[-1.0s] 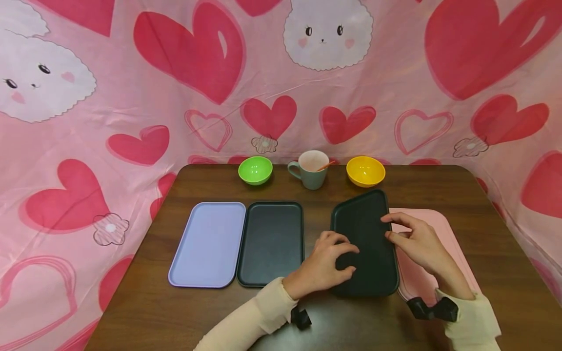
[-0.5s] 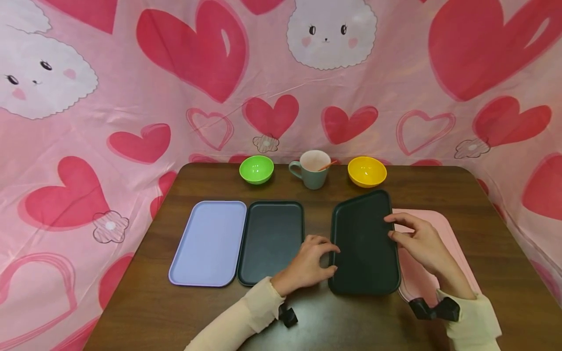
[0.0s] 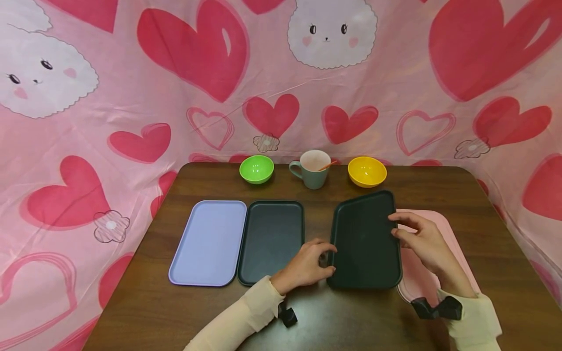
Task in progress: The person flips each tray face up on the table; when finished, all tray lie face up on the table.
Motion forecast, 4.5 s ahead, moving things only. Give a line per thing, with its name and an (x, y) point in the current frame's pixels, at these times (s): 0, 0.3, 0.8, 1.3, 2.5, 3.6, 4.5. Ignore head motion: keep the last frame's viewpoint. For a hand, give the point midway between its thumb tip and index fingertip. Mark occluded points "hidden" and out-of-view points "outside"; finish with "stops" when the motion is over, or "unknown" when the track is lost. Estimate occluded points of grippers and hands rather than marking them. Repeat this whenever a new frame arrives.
dark green tray: (365, 242) (366, 240) (365, 240) (364, 242) (346, 242) (341, 241) (340, 242)
right hand: (394, 225) (395, 225) (395, 226) (390, 232) (374, 239) (370, 239) (370, 237)

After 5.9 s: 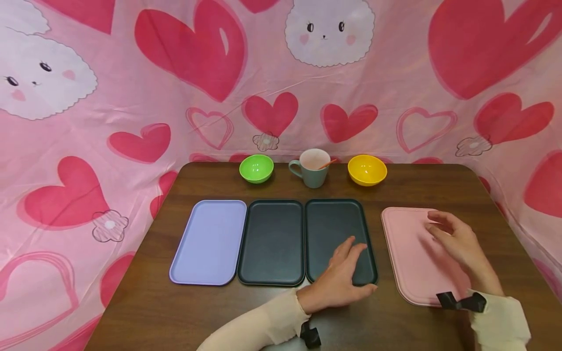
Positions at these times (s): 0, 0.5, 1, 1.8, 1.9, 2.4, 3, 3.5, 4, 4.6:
left hand: (373, 268) (395, 278) (409, 285) (411, 291) (412, 292) (417, 290) (420, 290) (419, 291) (418, 285) (419, 271)
right hand: (430, 222) (442, 219) (449, 220) (444, 221) (442, 220) stops

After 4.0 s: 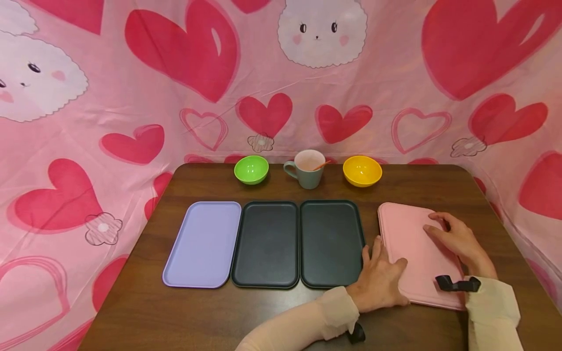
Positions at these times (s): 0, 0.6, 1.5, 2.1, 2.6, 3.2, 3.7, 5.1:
pink tray: (421, 253) (422, 248) (421, 247) (420, 245) (419, 244) (419, 244) stops
left hand: (412, 287) (413, 272) (417, 273) (420, 274) (423, 276) (430, 279) (435, 281) (451, 289)
right hand: (431, 222) (434, 219) (431, 221) (427, 220) (422, 219) (421, 217) (423, 217) (431, 220)

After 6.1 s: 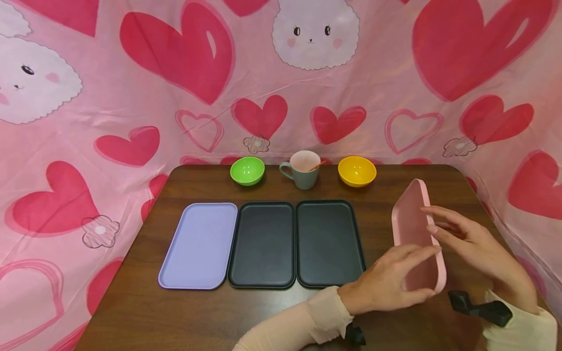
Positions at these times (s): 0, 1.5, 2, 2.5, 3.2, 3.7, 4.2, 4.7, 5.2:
pink tray: (418, 240) (430, 244) (434, 245) (438, 250) (435, 251) (434, 252) (430, 248) (420, 242) (409, 237)
left hand: (441, 274) (420, 283) (417, 281) (416, 280) (415, 273) (417, 271) (412, 260) (405, 251) (398, 246)
right hand: (430, 222) (453, 227) (462, 229) (463, 235) (457, 239) (451, 240) (455, 235) (443, 232) (429, 226)

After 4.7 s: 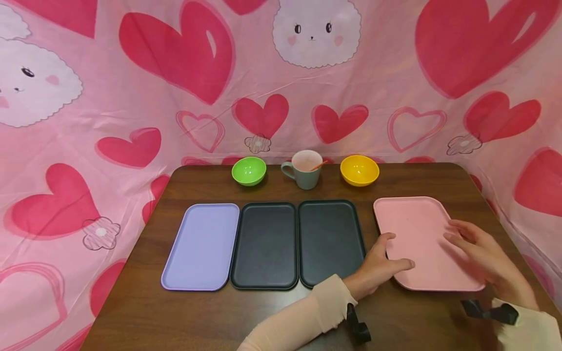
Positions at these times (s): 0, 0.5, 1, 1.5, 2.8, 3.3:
pink tray: (425, 242) (413, 237) (406, 235) (405, 235) (400, 237) (398, 237)
left hand: (410, 251) (402, 246) (400, 244) (403, 247) (398, 256) (372, 241)
right hand: (449, 231) (434, 225) (428, 223) (428, 223) (430, 225) (426, 223)

